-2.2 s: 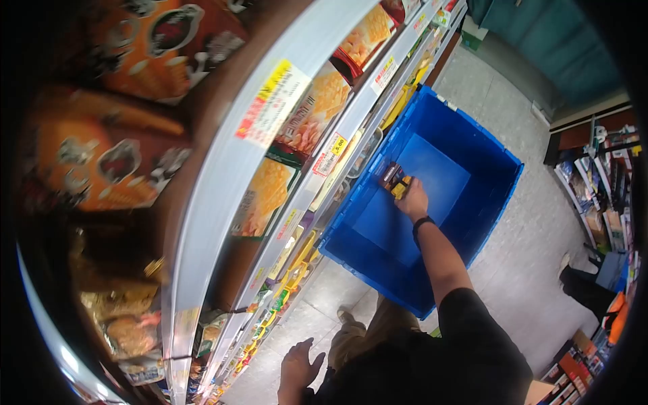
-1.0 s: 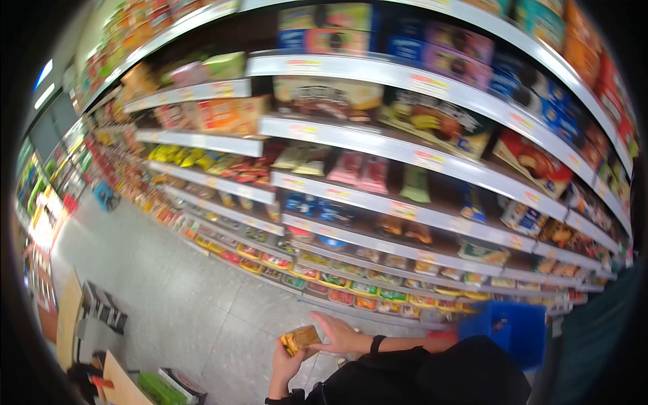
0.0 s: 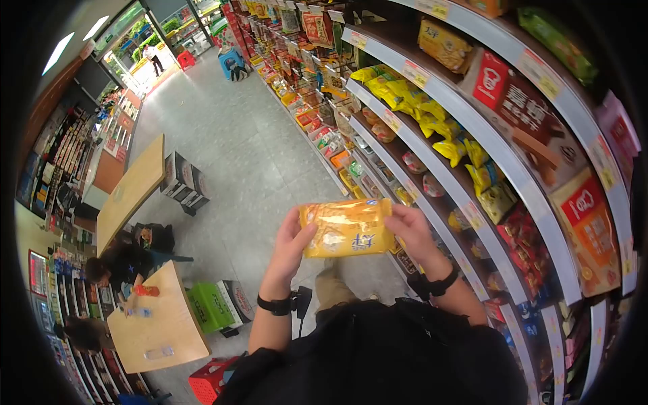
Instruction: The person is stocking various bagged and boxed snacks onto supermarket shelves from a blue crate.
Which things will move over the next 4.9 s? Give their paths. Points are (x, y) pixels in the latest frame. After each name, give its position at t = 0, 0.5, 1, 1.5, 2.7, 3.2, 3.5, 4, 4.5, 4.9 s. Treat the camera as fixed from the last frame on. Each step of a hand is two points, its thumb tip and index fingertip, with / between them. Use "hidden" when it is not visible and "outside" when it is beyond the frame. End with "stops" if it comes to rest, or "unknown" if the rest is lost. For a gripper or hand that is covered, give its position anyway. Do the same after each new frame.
yellow cracker pack: (346, 228) (352, 75) (387, 57) (416, 30) (431, 50) stops
left hand: (315, 225)/(317, 207) (329, 77)/(342, 52) (350, 71)/(365, 43) (392, 34)/(395, 17) (397, 254)/(409, 246) outside outside outside outside outside
right hand: (384, 218)/(375, 214) (380, 112)/(401, 85) (396, 69)/(418, 66) (430, 60)/(451, 44) (409, 300)/(414, 301) outside outside outside outside outside

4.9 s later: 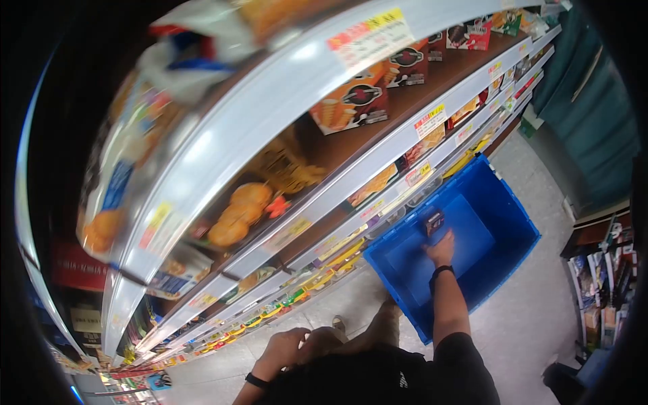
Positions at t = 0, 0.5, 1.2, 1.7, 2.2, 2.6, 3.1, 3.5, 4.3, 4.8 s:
dark brown chocolate biscuit box: (434, 224) (433, 219) (376, 284) (229, 386) outside outside (160, 403) (138, 399) (110, 366) (108, 364)
left hand: (312, 344)/(308, 334) (325, 339)/(321, 330) (303, 354)/(300, 341) (240, 392)/(235, 385) outside outside outside (143, 402)/(136, 400) (112, 368)/(107, 366) (110, 366)/(105, 362)
right hand: (423, 247)/(450, 227) (424, 230)/(446, 209) (372, 307)/(398, 281) (240, 402)/(214, 391) (212, 399)/(212, 393) (171, 385)/(178, 390) (154, 398)/(154, 396) (136, 394)/(130, 392) (110, 366)/(107, 365) (110, 367)/(107, 367)

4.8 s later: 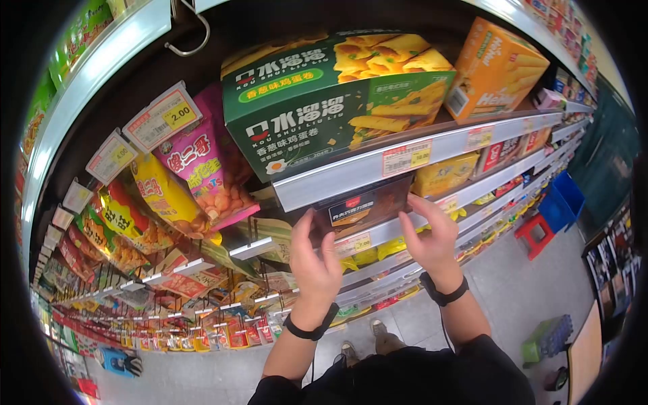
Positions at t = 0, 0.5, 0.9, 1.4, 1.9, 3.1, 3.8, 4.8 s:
yellow cracker pack: (443, 176) (434, 177) (428, 179) (438, 174) stops
left hand: (330, 236)/(309, 213) (319, 235)/(301, 217) (315, 235)/(296, 218) (326, 281)/(324, 273) (324, 377)/(316, 367) outside/(161, 404) (121, 354)/(121, 348) (105, 313)/(102, 310)
right hand: (406, 214)/(414, 200) (447, 179)/(452, 151) (447, 178)/(445, 158) (467, 212)/(472, 206) (347, 370)/(346, 364) (171, 390)/(174, 387) (123, 338)/(124, 336) (140, 324)/(140, 322)

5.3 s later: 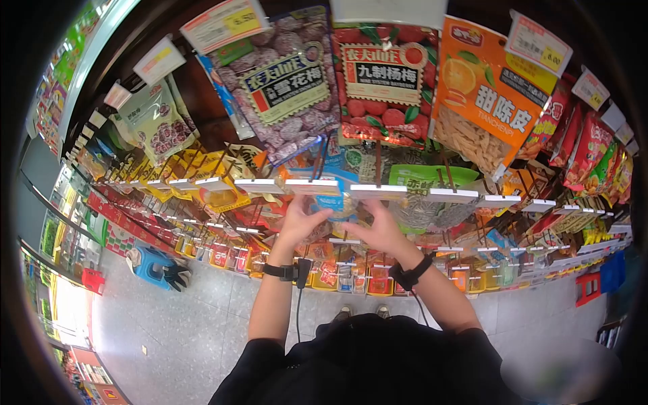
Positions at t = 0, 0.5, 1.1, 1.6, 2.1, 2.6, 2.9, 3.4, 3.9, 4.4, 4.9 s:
blue and clear snack bag: (326, 192) (326, 226) (355, 283) (472, 355) (481, 391) (547, 349) (574, 334) (607, 318) (617, 298) hidden hidden
left hand: (329, 212)/(319, 188) (322, 247)/(320, 216) (341, 301)/(346, 279) (462, 344)/(473, 324) (512, 348)/(514, 337) (568, 319)/(571, 315) (586, 320)/(588, 318) (604, 316)/(604, 318) (616, 297)/(616, 297) (623, 288)/(623, 287) (628, 270)/(628, 269)
right hand: (347, 226)/(358, 199) (338, 245)/(349, 226) (379, 288)/(382, 270) (475, 359)/(476, 362) (480, 391)/(481, 394) (544, 355)/(544, 357) (571, 347)/(572, 343) (607, 323)/(608, 320) (616, 306)/(616, 304) unknown

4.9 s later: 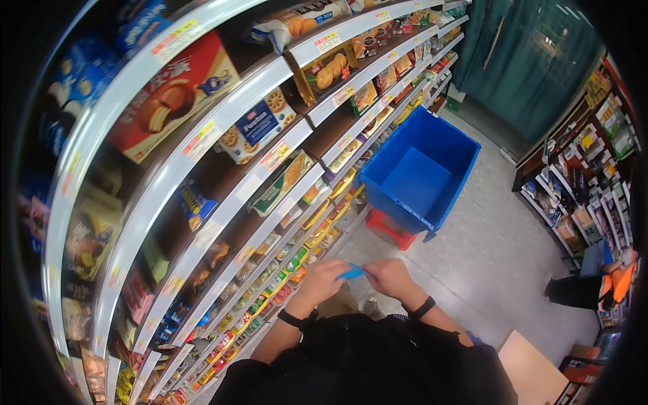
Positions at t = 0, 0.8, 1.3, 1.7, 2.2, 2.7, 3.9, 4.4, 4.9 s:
blue and clear snack bag: (351, 272) (400, 171) (380, 191) (376, 194) hidden hidden hidden hidden hidden
cream Franzzi cookie pack: (124, 336) (124, 336) (124, 336) (124, 336) (124, 336) (124, 336) (122, 335) (122, 338) (203, 338)
left hand: (346, 280)/(351, 272) (336, 223)/(332, 214) (348, 224)/(338, 217) (349, 225)/(340, 218) (326, 238)/(320, 230) (295, 280)/(292, 268) (125, 334)/(120, 336) (123, 336)/(117, 338) (219, 371)/(190, 351)
right hand: (367, 275)/(368, 272) (404, 169)/(409, 172) (387, 191)/(389, 193) (384, 195)/(385, 194) (384, 185)/(385, 183) (330, 261)/(330, 259) (234, 348)/(234, 346) (244, 352)/(244, 351) (218, 342)/(208, 324)

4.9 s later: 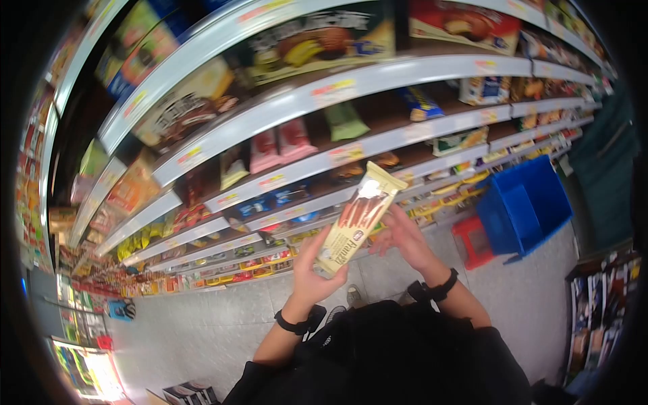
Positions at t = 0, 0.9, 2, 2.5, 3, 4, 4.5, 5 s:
cream Franzzi cookie pack: (359, 219) (505, 182) (497, 195) (502, 191) stops
cream Franzzi cookie pack: (233, 168) (233, 168) (233, 168) (233, 168) (233, 168) (301, 210) (454, 190) (526, 174)
left hand: (343, 266)/(328, 227) (493, 198)/(493, 185) (491, 212)/(482, 201) (495, 202)/(489, 192) (373, 181)/(373, 178) (308, 256)/(282, 227) (447, 213)/(444, 194) (517, 187)/(514, 169)
right hand: (388, 227)/(378, 207) (500, 189)/(510, 180) (495, 198)/(500, 193) (506, 193)/(507, 191) (475, 200)/(479, 200) (413, 233)/(405, 216) (460, 174)/(441, 156) (528, 173)/(534, 168)

